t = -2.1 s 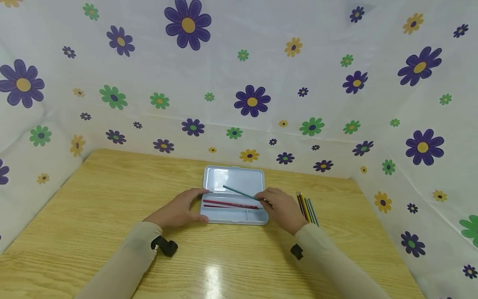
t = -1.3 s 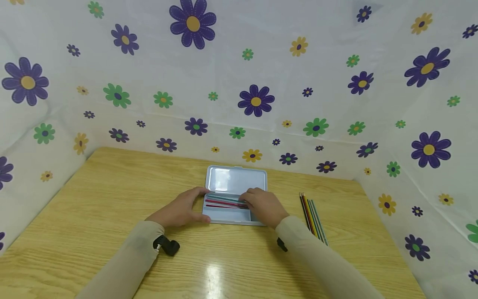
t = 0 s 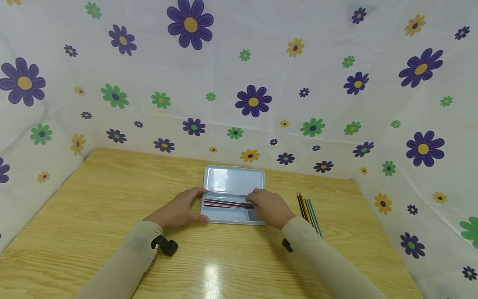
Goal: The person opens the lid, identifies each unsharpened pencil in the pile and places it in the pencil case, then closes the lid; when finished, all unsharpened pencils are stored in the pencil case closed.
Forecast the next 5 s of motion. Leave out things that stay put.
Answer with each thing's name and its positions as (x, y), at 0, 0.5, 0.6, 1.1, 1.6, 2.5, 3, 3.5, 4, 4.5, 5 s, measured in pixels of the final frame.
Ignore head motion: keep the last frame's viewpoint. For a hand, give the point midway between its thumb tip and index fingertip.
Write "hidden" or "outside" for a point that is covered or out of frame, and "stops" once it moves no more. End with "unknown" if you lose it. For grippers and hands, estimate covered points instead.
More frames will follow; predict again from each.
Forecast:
teal striped pencil: (318, 226) (318, 226) (318, 226) (318, 226) (318, 226) (324, 228) (326, 229) (327, 227) (331, 226) (333, 219) (327, 211)
right hand: (251, 201) (279, 198) (287, 199) (315, 211) (315, 223) (318, 225) (323, 230) (326, 230) (331, 230) (332, 222) (328, 215)

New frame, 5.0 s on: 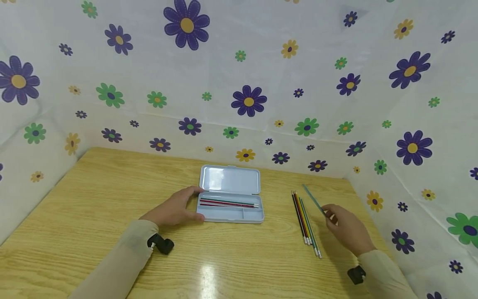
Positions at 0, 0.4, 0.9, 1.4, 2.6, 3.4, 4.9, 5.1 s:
teal striped pencil: (321, 208) (313, 206) (298, 199) (277, 196) (229, 196) stops
right hand: (322, 213) (316, 211) (303, 205) (284, 200) (243, 198) (235, 199) (287, 196) (306, 204)

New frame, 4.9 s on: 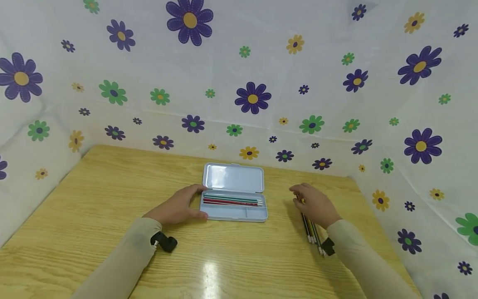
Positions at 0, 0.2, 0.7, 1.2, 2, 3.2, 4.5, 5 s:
yellow striped pencil: (315, 228) (315, 228) (315, 228) (316, 228) (323, 228) (324, 230) (328, 229) (330, 214)
right hand: (291, 195) (310, 203) (311, 215) (311, 217) (316, 219) (319, 221) (323, 223) (326, 213)

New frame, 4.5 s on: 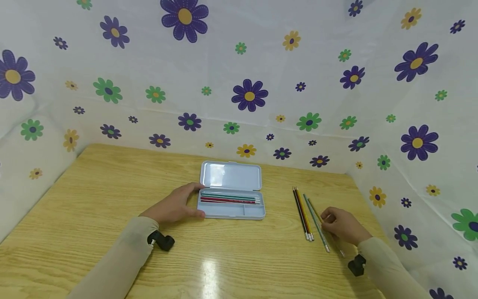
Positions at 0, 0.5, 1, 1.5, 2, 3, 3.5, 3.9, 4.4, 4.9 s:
yellow striped pencil: (326, 227) (327, 211) (309, 197) (276, 183) (246, 186) (229, 194) stops
right hand: (320, 220) (324, 210) (306, 196) (278, 186) (252, 188) (232, 195) (237, 195) (280, 191) (318, 222) (320, 228)

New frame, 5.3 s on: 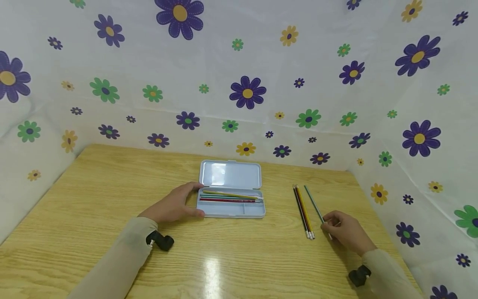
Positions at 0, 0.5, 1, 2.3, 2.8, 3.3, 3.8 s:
teal striped pencil: (318, 213) (319, 211) (320, 203) (262, 185) (233, 190) (232, 195) (231, 197)
right hand: (321, 222) (326, 226) (333, 218) (286, 192) (260, 193) (255, 196) (255, 198)

